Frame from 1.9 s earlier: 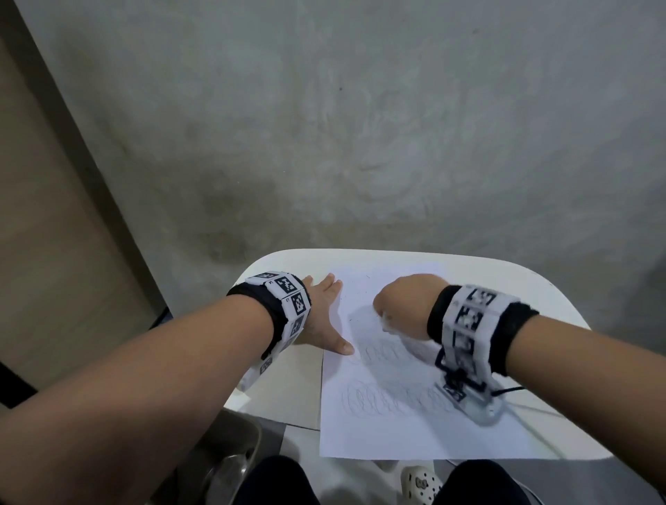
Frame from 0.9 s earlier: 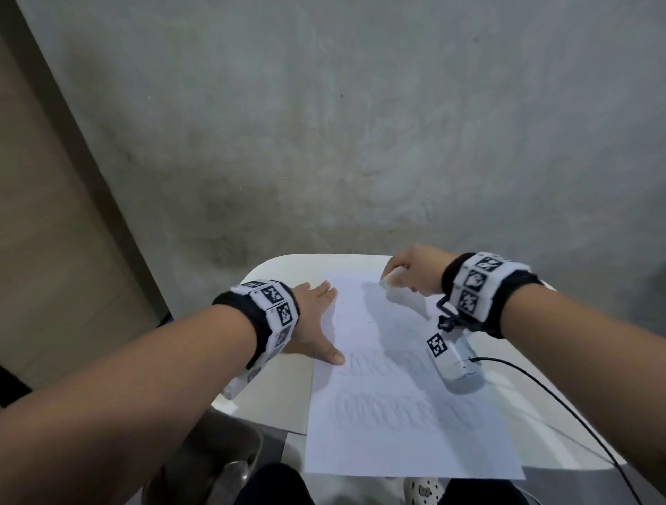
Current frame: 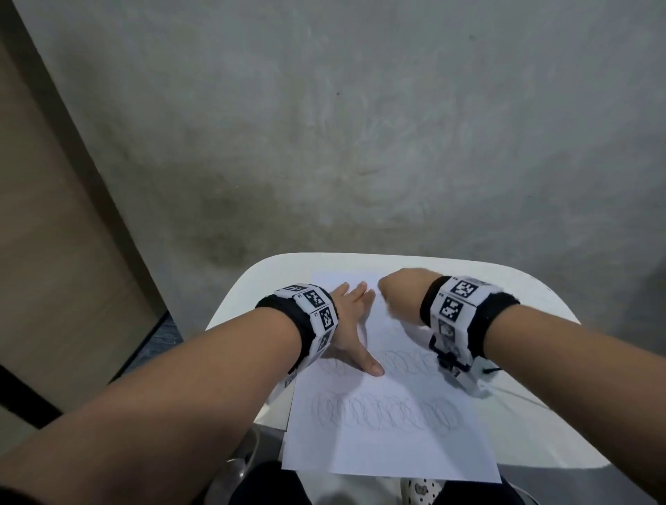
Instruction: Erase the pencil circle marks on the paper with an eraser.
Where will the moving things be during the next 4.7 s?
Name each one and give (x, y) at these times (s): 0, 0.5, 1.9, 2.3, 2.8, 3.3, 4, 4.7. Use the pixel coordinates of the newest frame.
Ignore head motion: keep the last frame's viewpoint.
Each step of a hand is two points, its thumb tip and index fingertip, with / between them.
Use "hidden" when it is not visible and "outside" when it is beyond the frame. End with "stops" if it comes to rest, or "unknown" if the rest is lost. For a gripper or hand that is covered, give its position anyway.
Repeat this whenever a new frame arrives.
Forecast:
small white eraser: (389, 298) (389, 310) (397, 321) (418, 309) (403, 323) (387, 340) hidden hidden
right hand: (392, 309)/(389, 306) (387, 307)/(388, 304) (407, 315)/(404, 321) (424, 307)/(418, 312) (410, 320)/(410, 322) (398, 333)/(398, 332) (429, 314)/(428, 315) (444, 319)/(441, 322)

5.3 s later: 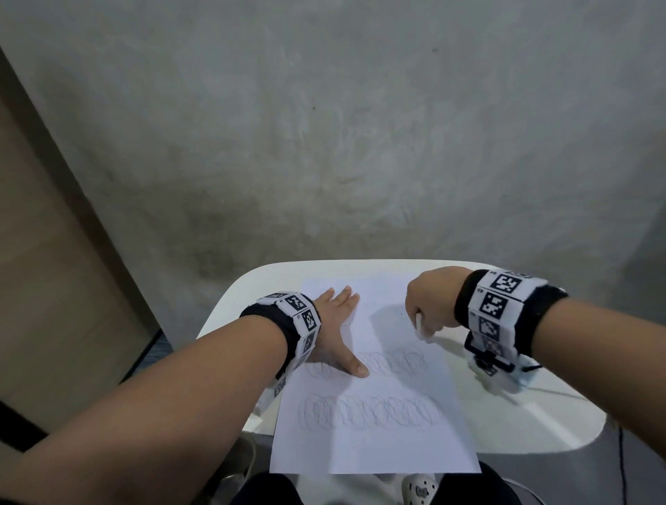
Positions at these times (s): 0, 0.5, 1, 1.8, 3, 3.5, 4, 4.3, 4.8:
small white eraser: (421, 326) (434, 348) (413, 326) (419, 351) (430, 355) (422, 359) (404, 343) (412, 356) (393, 341)
right hand: (427, 328)/(421, 332) (446, 342)/(438, 354) (424, 326)/(422, 336) (419, 341)/(411, 349) (440, 347)/(431, 361) (428, 355)/(419, 366) (403, 346)/(395, 345) (419, 363)/(414, 369) (391, 345)/(385, 342)

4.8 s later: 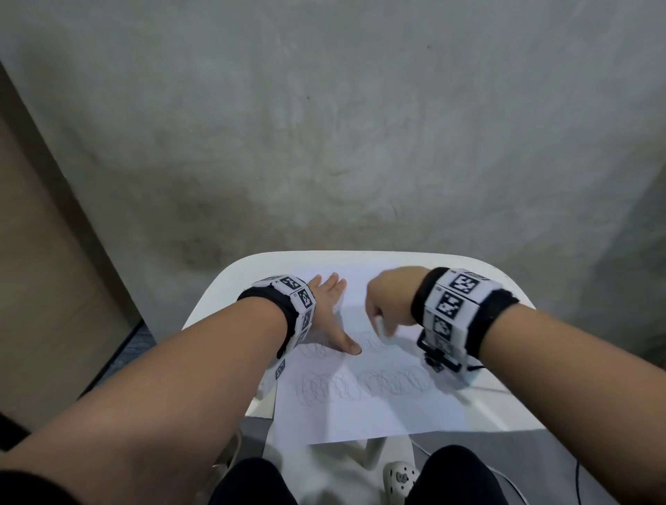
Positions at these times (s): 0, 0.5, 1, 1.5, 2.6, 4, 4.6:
small white eraser: (382, 328) (366, 321) (375, 339) (384, 342) (396, 324) (399, 299) (410, 302)
left hand: (357, 352)/(342, 277) (357, 351)/(342, 277) (357, 353)/(343, 278) (358, 353)/(343, 278) (357, 352)/(342, 279) (357, 351)/(342, 278) (363, 352)/(360, 298)
right hand: (381, 332)/(375, 329) (365, 324)/(358, 323) (383, 344)/(373, 344) (385, 348)/(378, 345) (403, 325)/(387, 325) (402, 305)/(397, 308) (418, 309)/(408, 311)

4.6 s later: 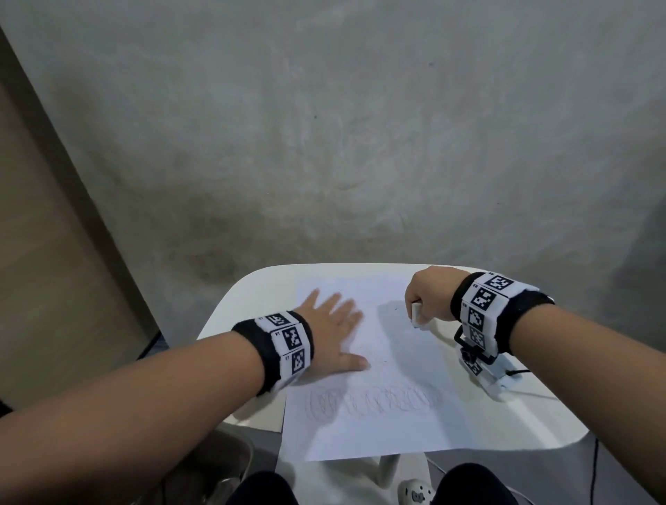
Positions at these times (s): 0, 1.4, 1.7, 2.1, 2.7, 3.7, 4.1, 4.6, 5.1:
small white eraser: (417, 314) (438, 349) (410, 345) (413, 355) (396, 328) (379, 363) (379, 351) (381, 336) (381, 333)
left hand: (370, 365)/(368, 310) (373, 385)/(366, 301) (374, 386)/(365, 301) (373, 385)/(366, 302) (382, 382)/(369, 299) (361, 398)/(373, 310) (361, 399)/(373, 310) (362, 401)/(374, 309) (336, 395)/(351, 308)
right hand: (426, 321)/(416, 323) (449, 350)/(445, 357) (416, 346)/(411, 350) (421, 360)/(414, 362) (396, 332)/(398, 332) (383, 356)/(383, 355) (382, 342)/(382, 343) (379, 337)/(378, 331) (382, 330)/(388, 337)

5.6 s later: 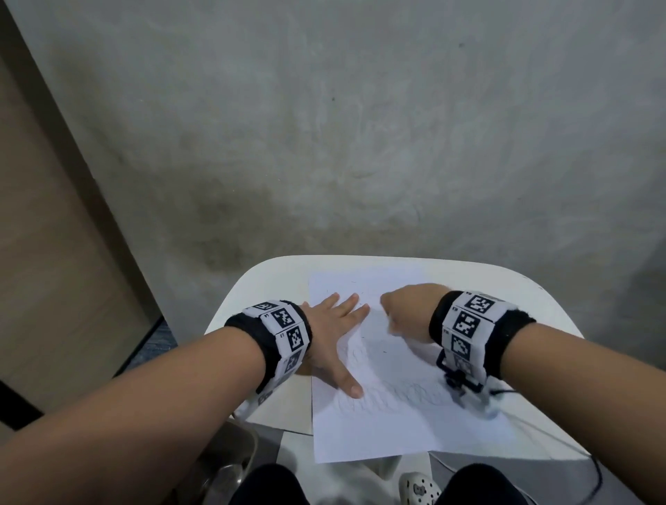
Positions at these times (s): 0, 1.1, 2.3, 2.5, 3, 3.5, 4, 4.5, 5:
small white eraser: (392, 328) hidden (365, 328) (350, 349) (345, 363) (384, 326) (386, 325) (373, 326) (360, 326)
left hand: (353, 396)/(367, 304) (336, 402)/(350, 307) (334, 404)/(352, 309) (334, 401)/(353, 306) (336, 400)/(350, 306) (337, 400)/(347, 307) (329, 378)/(328, 304) (324, 400)/(326, 310) (325, 400)/(327, 310)
right hand: (389, 333)/(390, 325) (365, 360)/(354, 351) (363, 331)/(367, 328) (351, 351)/(337, 341) (352, 353)/(345, 346) (395, 319)/(394, 320) (395, 316)/(391, 320) (351, 340)/(353, 335) (336, 352)/(334, 340)

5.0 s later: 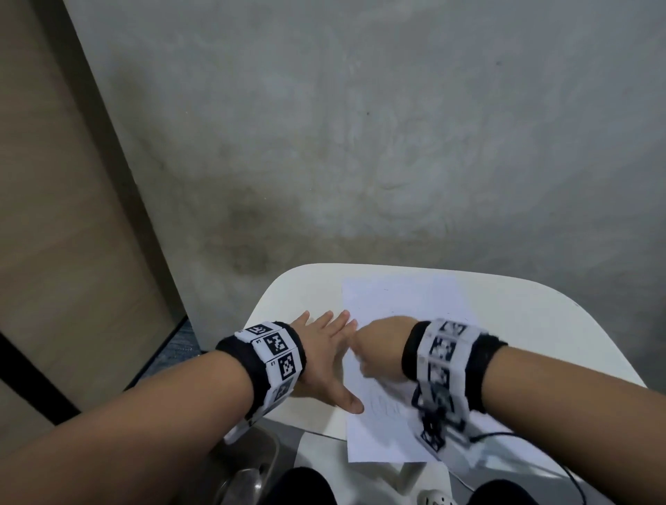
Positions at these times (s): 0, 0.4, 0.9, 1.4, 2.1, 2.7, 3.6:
small white eraser: (392, 335) (381, 335) (370, 334) (371, 332) (362, 368) (376, 316) hidden
left hand: (358, 407)/(358, 317) (358, 407)/(358, 317) (358, 407)/(359, 316) (358, 407)/(358, 316) (357, 408)/(359, 318) (357, 406)/(356, 318) (367, 394)/(369, 306)
right hand: (369, 360)/(365, 347) (383, 331)/(385, 330) (370, 332)/(372, 326) (372, 330)/(371, 324) (367, 362)/(370, 359) (366, 319)/(371, 323) (368, 351)/(365, 337)

